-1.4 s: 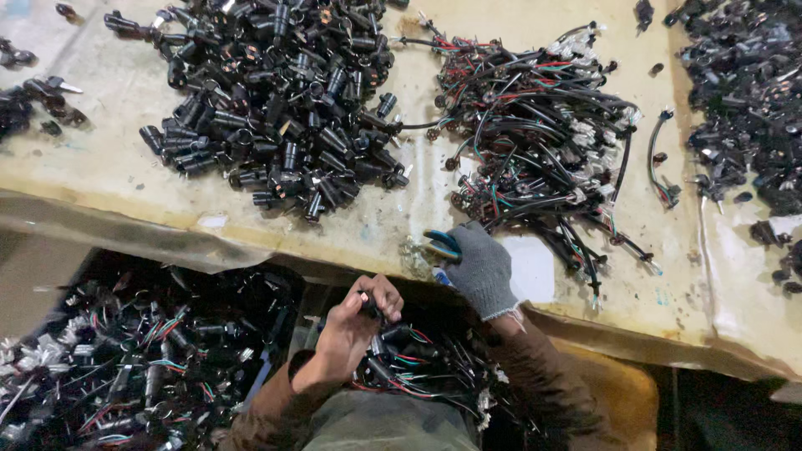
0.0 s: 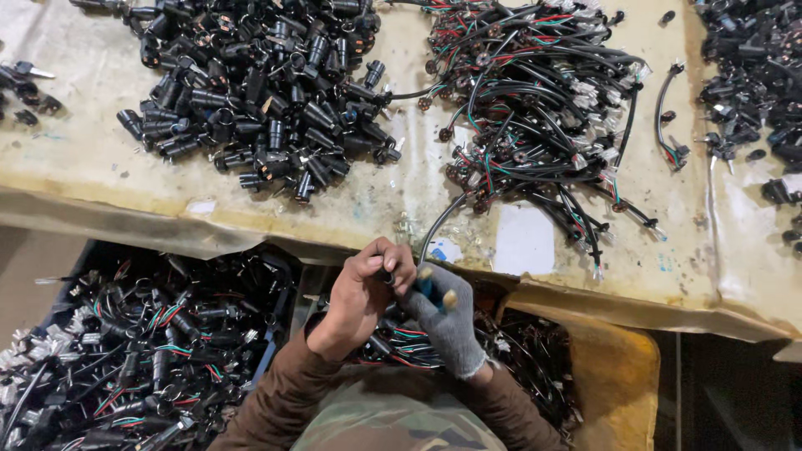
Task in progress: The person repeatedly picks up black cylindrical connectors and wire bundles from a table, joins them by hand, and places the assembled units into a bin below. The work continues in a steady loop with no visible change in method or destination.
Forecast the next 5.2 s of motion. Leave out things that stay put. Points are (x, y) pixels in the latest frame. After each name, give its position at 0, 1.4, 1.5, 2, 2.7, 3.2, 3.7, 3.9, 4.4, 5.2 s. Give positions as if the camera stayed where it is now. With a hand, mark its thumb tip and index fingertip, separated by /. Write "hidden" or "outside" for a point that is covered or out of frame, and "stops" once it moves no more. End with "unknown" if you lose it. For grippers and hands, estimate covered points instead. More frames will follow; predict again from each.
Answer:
blue-handled pliers: (431, 289) (532, 342) (528, 331) (526, 312) (425, 228) (440, 218) (459, 223) (484, 326) (455, 294) (542, 309)
black cylindrical connector: (386, 274) (436, 368) (439, 369) (429, 354) hidden hidden hidden hidden hidden hidden
black cable with colored wires: (437, 225) (438, 284) (437, 285) (435, 283) hidden hidden hidden hidden hidden hidden
black cylindrical connector: hidden hidden hidden hidden hidden (353, 161) (390, 257) (412, 314) (406, 308) (428, 298)
left hand: (380, 260)/(386, 270) (448, 381)/(444, 356) (450, 389)/(448, 358) (436, 371)/(430, 346) (372, 253)/(377, 204) (365, 170)/(355, 149) (406, 270)/(416, 256) (426, 337)/(427, 314) (421, 321)/(417, 297) (445, 307)/(451, 278)
right hand: (402, 291)/(408, 291) (549, 373)/(515, 356) (549, 363)/(514, 356) (509, 321)/(494, 322) (423, 215)/(433, 213) (442, 229)/(449, 210) (435, 230)/(449, 217) (435, 328)/(447, 312) (417, 308)/(429, 293) (522, 307)/(508, 301)

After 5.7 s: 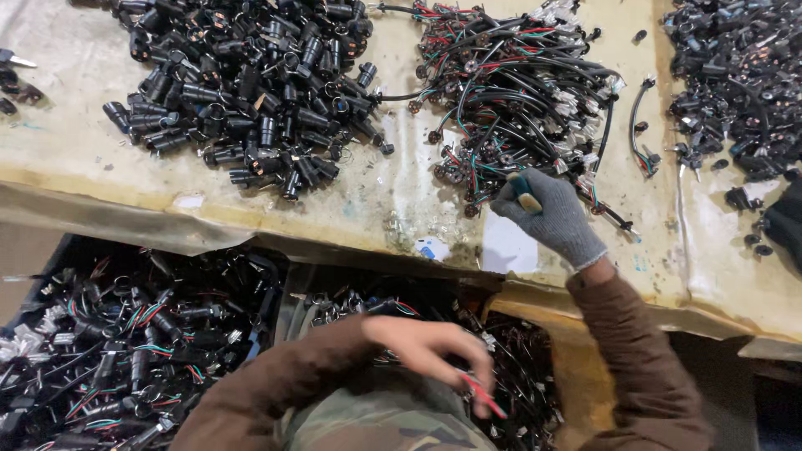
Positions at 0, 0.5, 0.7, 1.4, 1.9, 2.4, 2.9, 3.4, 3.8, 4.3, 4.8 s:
blue-handled pliers: (521, 192) (493, 201) (522, 161) (410, 212) (496, 184) (456, 301) (550, 296) (522, 322) (542, 193) (595, 165) (431, 215)
black cylindrical connector: hidden hidden hidden (367, 184) (395, 286) (409, 305) (422, 326) (424, 351) (369, 352) hidden hidden
black cable with colored wires: hidden hidden hidden hidden hidden (441, 237) (448, 254) (444, 263) (445, 321) hidden hidden
left hand: (463, 395)/(474, 404) (446, 341)/(482, 329) (362, 164)/(386, 138) (376, 202)/(374, 163) (376, 281)/(408, 271) (426, 333)/(427, 311) (437, 335)/(438, 310) (440, 366)/(439, 343) (386, 376)/(400, 371) (373, 313)/(391, 273) (361, 204)/(357, 171)
right hand: (495, 207)/(505, 198) (494, 188)/(488, 182) (486, 166)/(504, 154) (420, 226)/(415, 201) (482, 171)/(486, 169) (429, 313)/(431, 296) (571, 320)/(530, 307) (507, 332)/(487, 343) (512, 176)/(517, 194) (572, 137)/(571, 143) (424, 228)/(435, 203)

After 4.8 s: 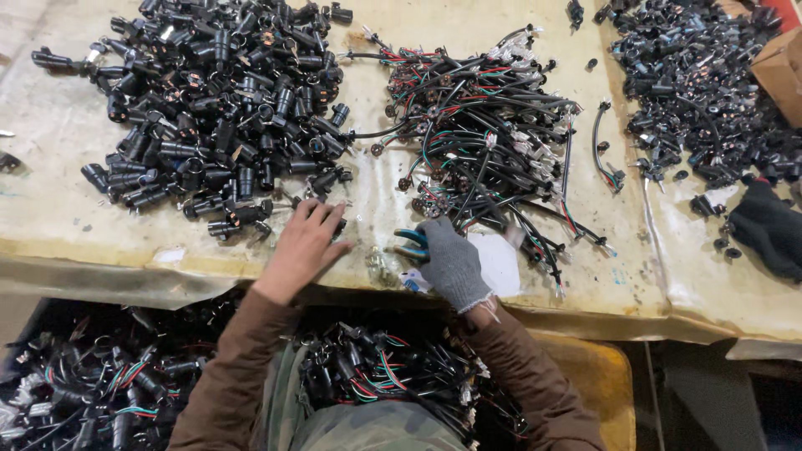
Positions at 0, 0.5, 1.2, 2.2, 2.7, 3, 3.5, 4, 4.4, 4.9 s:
blue-handled pliers: (415, 244) (409, 246) (437, 327) (481, 318) (455, 158) (449, 163) (632, 232) (417, 245) (408, 246) (416, 246)
black cylindrical connector: (333, 224) (360, 196) (398, 338) (413, 372) hidden hidden hidden hidden hidden hidden
black cable with colored wires: (477, 185) (466, 216) (413, 248) (412, 280) (402, 377) hidden hidden hidden hidden hidden
black cylindrical connector: hidden hidden hidden hidden hidden hidden hidden (305, 174) (332, 220) (378, 309)
black cable with colored wires: hidden hidden hidden (370, 225) (370, 225) (370, 225) (564, 173) (495, 250) (489, 237) (495, 237)
left hand: (347, 240)/(341, 208) (363, 209)/(359, 182) (413, 356)/(409, 336) (429, 389)/(424, 366) (361, 428)/(386, 376) (368, 425)/(392, 371) (368, 374)/(378, 332) (328, 196)/(325, 188) (349, 231)/(334, 219) (373, 300)/(386, 306)
right hand: (409, 257)/(418, 233) (412, 272)/(421, 242) (411, 347)/(417, 325) (474, 323)/(457, 343) (433, 165)/(458, 171) (427, 175)/(455, 179) (564, 176)/(581, 181) (403, 248)/(416, 241) (418, 256)/(414, 237) (417, 258)/(420, 235)

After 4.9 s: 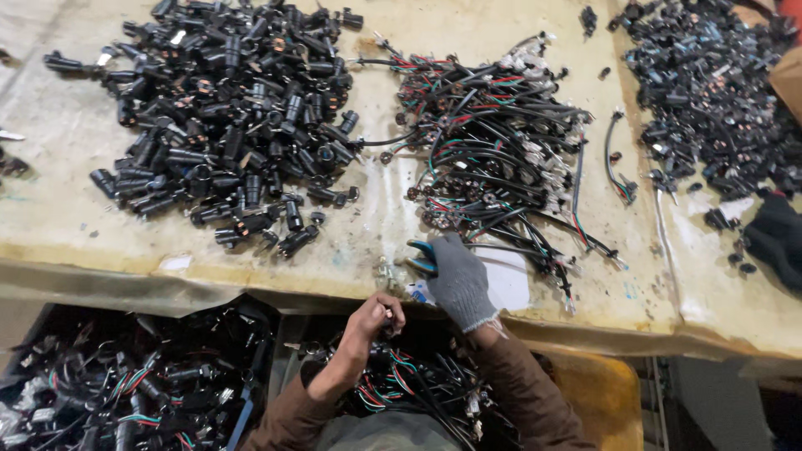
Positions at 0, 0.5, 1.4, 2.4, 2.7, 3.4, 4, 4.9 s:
blue-handled pliers: (425, 257) (426, 253) (557, 371) (523, 178) (636, 220) (413, 256) (447, 333) (530, 379)
black cylindrical connector: (387, 321) (390, 322) (218, 260) hidden hidden hidden hidden hidden
black cable with colored wires: (504, 248) (504, 244) (581, 322) hidden hidden hidden hidden hidden
black cylindrical connector: hidden hidden hidden (281, 228) (272, 228) (335, 313) (400, 339) (427, 403)
black cable with colored wires: hidden hidden hidden hidden (552, 120) (439, 204) (418, 287) (422, 315)
left hand: (382, 312)/(395, 318) (408, 333)/(405, 324) (238, 251)/(224, 245) (306, 224)/(286, 214) (296, 222)/(277, 212) (352, 320)/(346, 284) (416, 354)/(418, 340) (455, 420)/(454, 392)
right hand: (426, 269)/(429, 246) (412, 263)/(428, 249) (527, 367)/(560, 372) (505, 180)/(515, 164) (559, 178)/(576, 178) (421, 273)/(420, 249) (420, 335)/(429, 319) (508, 405)/(493, 406)

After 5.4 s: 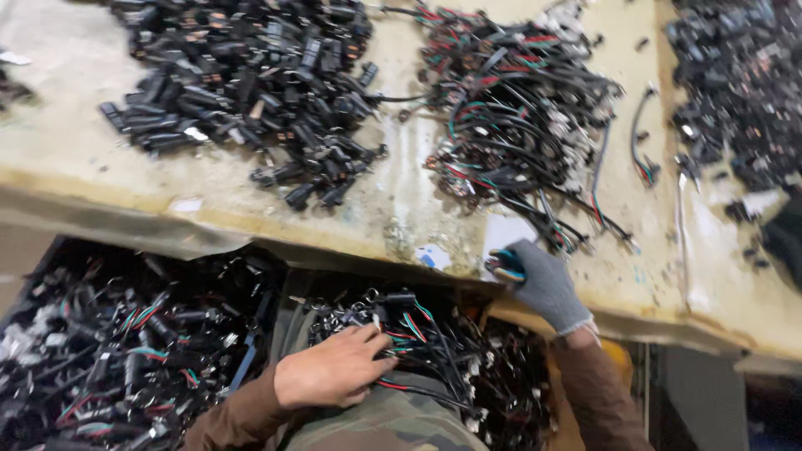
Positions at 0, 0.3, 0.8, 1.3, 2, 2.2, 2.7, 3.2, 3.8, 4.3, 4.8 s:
blue-handled pliers: (508, 264) (642, 289) (641, 277) (639, 328) (602, 317) (662, 370) (574, 346) (540, 155) (420, 238) (435, 233) (455, 318)
black cable with colored wires: (536, 234) (595, 229) (584, 213) (611, 278) (567, 250) (671, 311) hidden hidden hidden hidden hidden
black cylindrical connector: hidden hidden (333, 200) (340, 195) (340, 195) (337, 197) (339, 194) (337, 199) (320, 224) (410, 303) (406, 322)
black cable with colored wires: hidden hidden hidden hidden hidden hidden hidden hidden (502, 176) (514, 175) (437, 231)
left hand: (370, 391)/(399, 355) (374, 262)/(371, 230) (338, 210)/(330, 191) (344, 204)/(335, 188) (343, 204)/(334, 188) (341, 206)/(331, 189) (341, 206)/(332, 189) (342, 211)/(332, 190) (340, 227)/(320, 207) (400, 295)/(418, 307) (425, 343)/(426, 326)
right hand: (504, 271)/(508, 252) (611, 255)/(617, 261) (617, 245)/(629, 236) (618, 299)/(625, 295) (579, 267)/(594, 262) (616, 312)/(629, 302) (558, 322)/(573, 313) (518, 152)/(525, 147) (429, 248)/(425, 225) (429, 235)/(437, 219) (435, 330)/(438, 311)

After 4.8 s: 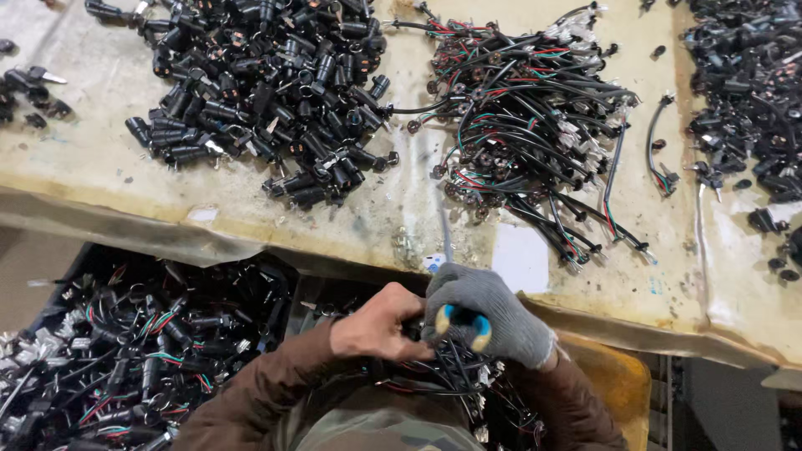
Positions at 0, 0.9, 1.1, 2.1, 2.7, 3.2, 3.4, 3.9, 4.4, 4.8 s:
blue-handled pliers: (462, 324) (524, 363) (505, 354) (444, 241) (432, 219) (446, 318) (424, 313) (435, 308) (516, 340) (553, 291)
black cylindrical connector: (415, 328) (426, 381) (422, 373) hidden hidden hidden hidden hidden hidden hidden
black cable with colored wires: (446, 238) (459, 294) (455, 285) hidden hidden hidden hidden hidden hidden hidden
black cylindrical connector: hidden hidden hidden (294, 186) (395, 261) (400, 321) (400, 346) (395, 329) (419, 382) (397, 373)
black cable with colored wires: hidden hidden hidden hidden (491, 158) (426, 215) (394, 244) (399, 249) (439, 289) (454, 325)
left hand: (433, 349)/(435, 332) (446, 397)/(447, 370) (449, 386)/(444, 364) (313, 213)/(306, 189) (392, 269)/(404, 244) (412, 337)/(420, 316) (409, 369)/(407, 346) (411, 349)/(401, 333) (437, 407)/(442, 378) (401, 397)/(406, 374)
right hand: (443, 336)/(446, 317) (508, 370)/(487, 379) (479, 367)/(466, 367) (436, 251)/(436, 241) (423, 230)/(438, 212) (420, 320)/(427, 305) (405, 347)/(414, 318) (403, 321)/(412, 310) (519, 357)/(480, 364) (515, 282)/(500, 292)

